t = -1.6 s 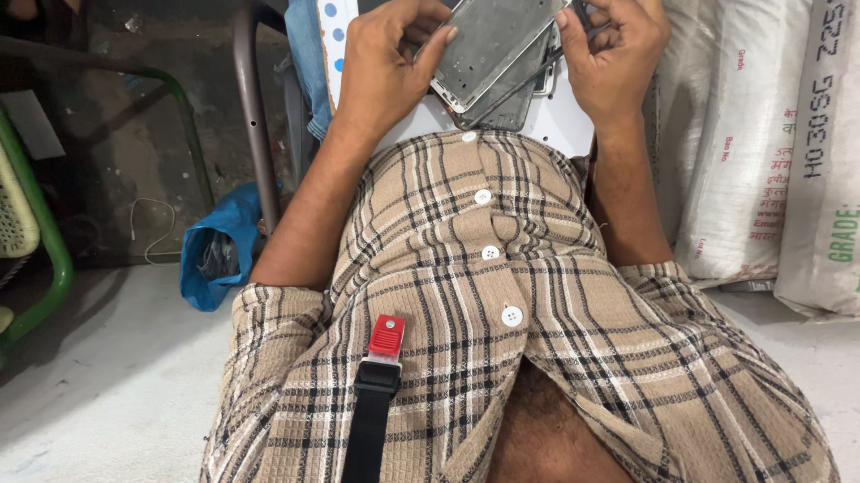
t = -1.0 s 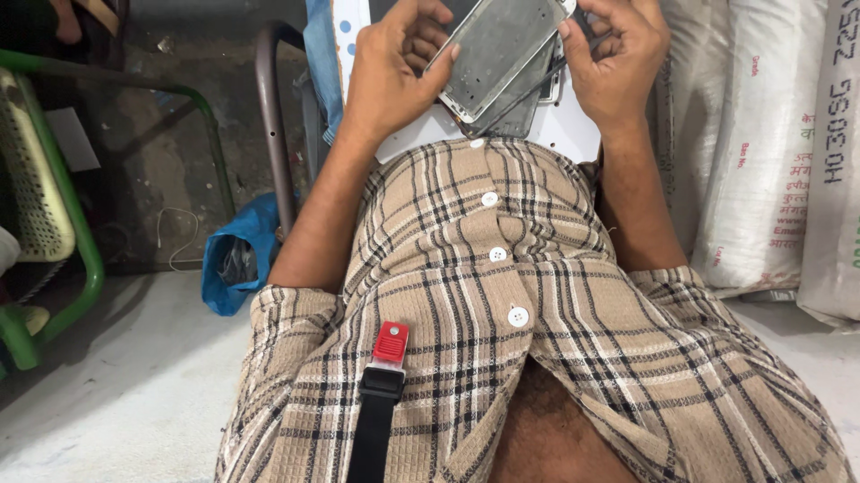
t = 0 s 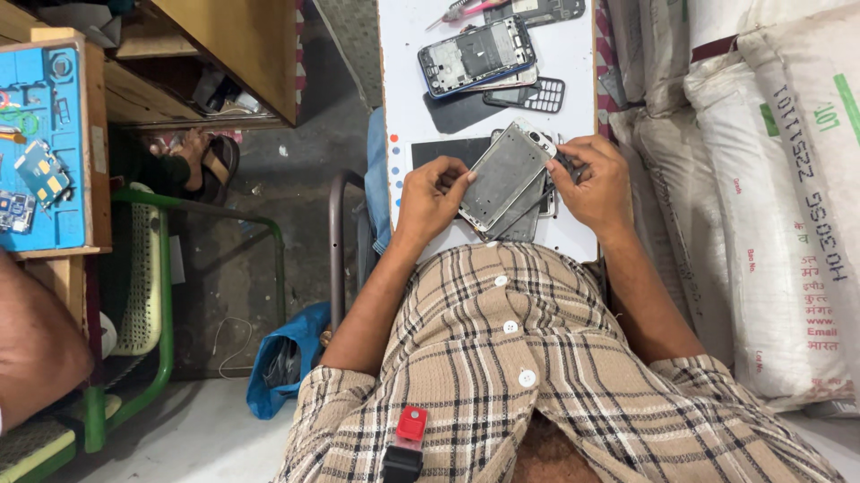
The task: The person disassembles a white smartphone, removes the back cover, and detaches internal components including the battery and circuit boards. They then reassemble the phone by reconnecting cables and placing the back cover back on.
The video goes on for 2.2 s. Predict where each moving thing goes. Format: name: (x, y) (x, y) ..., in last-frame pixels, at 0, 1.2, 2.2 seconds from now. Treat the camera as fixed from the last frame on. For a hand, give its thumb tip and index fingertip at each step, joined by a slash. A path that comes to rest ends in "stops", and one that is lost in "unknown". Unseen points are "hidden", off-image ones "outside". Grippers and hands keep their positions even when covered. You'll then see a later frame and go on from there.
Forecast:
right hand: (549, 164)/(558, 147) (547, 164)/(556, 147) (509, 176)/(506, 166)

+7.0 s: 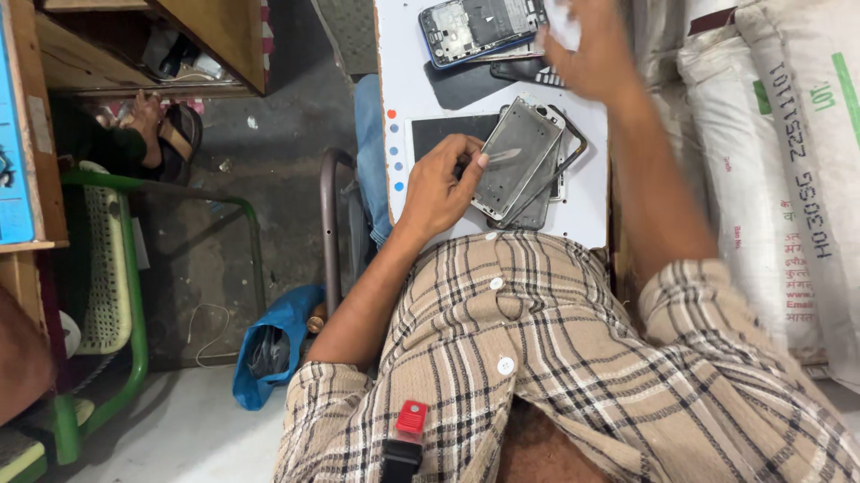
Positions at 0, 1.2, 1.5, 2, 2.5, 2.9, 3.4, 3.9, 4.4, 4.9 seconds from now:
white smartphone chassis with grey metal plate: (515, 158) (496, 173) (497, 170) (493, 168) (495, 168) (493, 167) stops
right hand: (535, 57)/(544, 23) (498, 161)/(493, 146) (496, 158)/(491, 139) (495, 153)/(492, 142) (488, 154)/(488, 145) stops

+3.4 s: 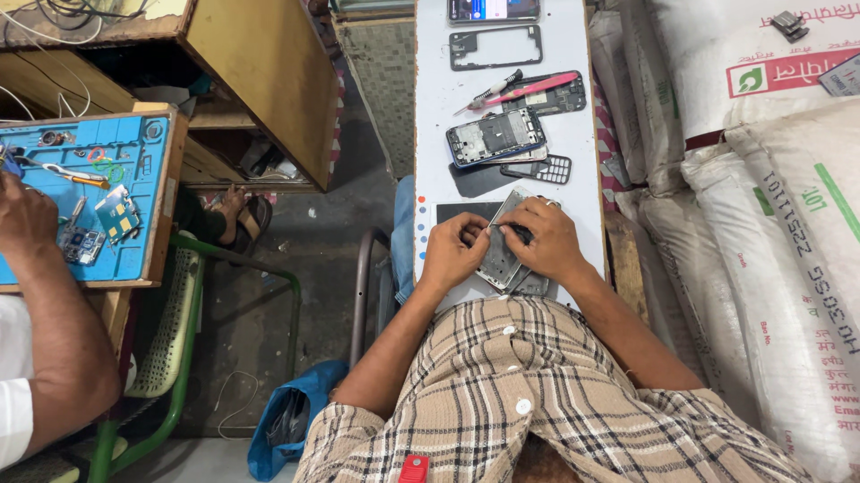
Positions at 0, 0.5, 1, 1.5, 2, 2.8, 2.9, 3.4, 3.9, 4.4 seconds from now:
right hand: (504, 230)/(504, 222) (503, 230)/(503, 224) (503, 231)/(504, 225) (505, 230)/(505, 223) (506, 229)/(506, 222) (501, 231)/(501, 225) (501, 230)/(501, 224) (509, 216)/(510, 211) (508, 217)/(506, 207) (511, 217)/(506, 205)

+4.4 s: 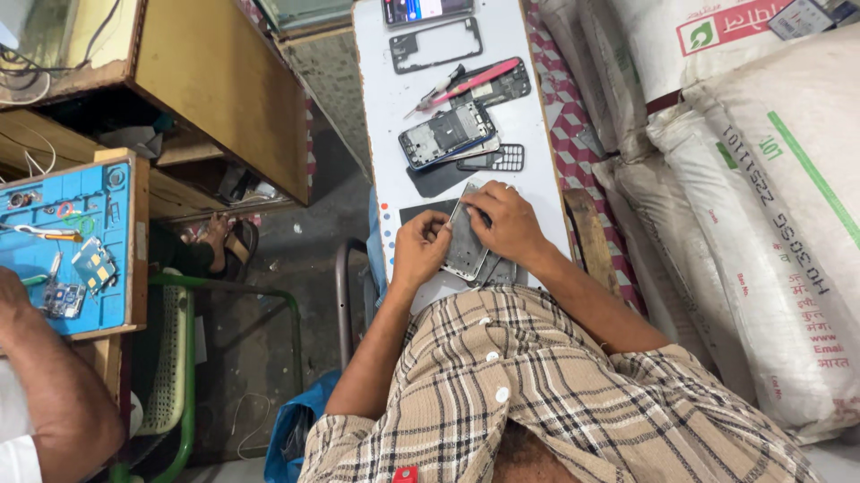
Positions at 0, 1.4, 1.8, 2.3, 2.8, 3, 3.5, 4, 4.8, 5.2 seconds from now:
white smartphone chassis with grey metal plate: (468, 232) (478, 234) (475, 232) (478, 218) (480, 218) (477, 217) (476, 220) stops
left hand: (449, 223)/(448, 223) (460, 234)/(457, 217) (461, 234)/(457, 212) (462, 240)/(450, 220) (461, 234)/(450, 221) stops
right hand: (472, 211)/(465, 200) (481, 197)/(478, 186) (479, 206)/(476, 197) (480, 210)/(479, 205) (465, 215)/(462, 208) stops

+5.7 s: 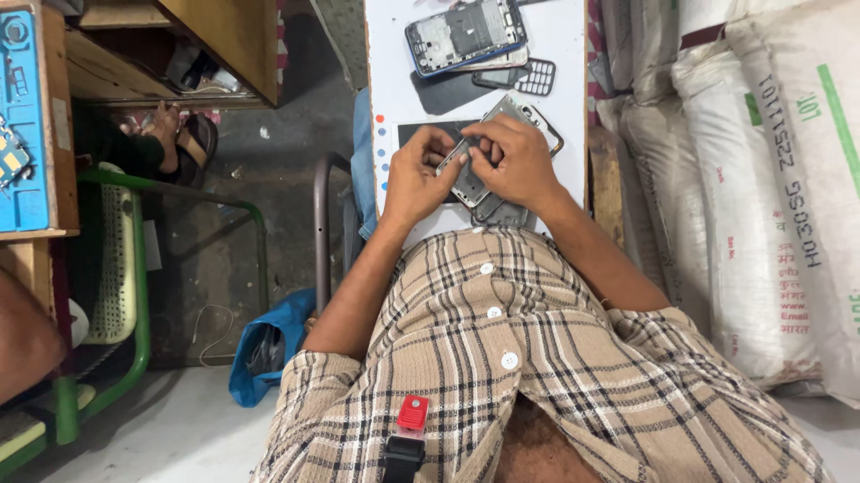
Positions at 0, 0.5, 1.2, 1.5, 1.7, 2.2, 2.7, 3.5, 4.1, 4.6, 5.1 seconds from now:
white smartphone chassis with grey metal plate: (489, 152) (490, 155) (482, 158) (479, 158) stops

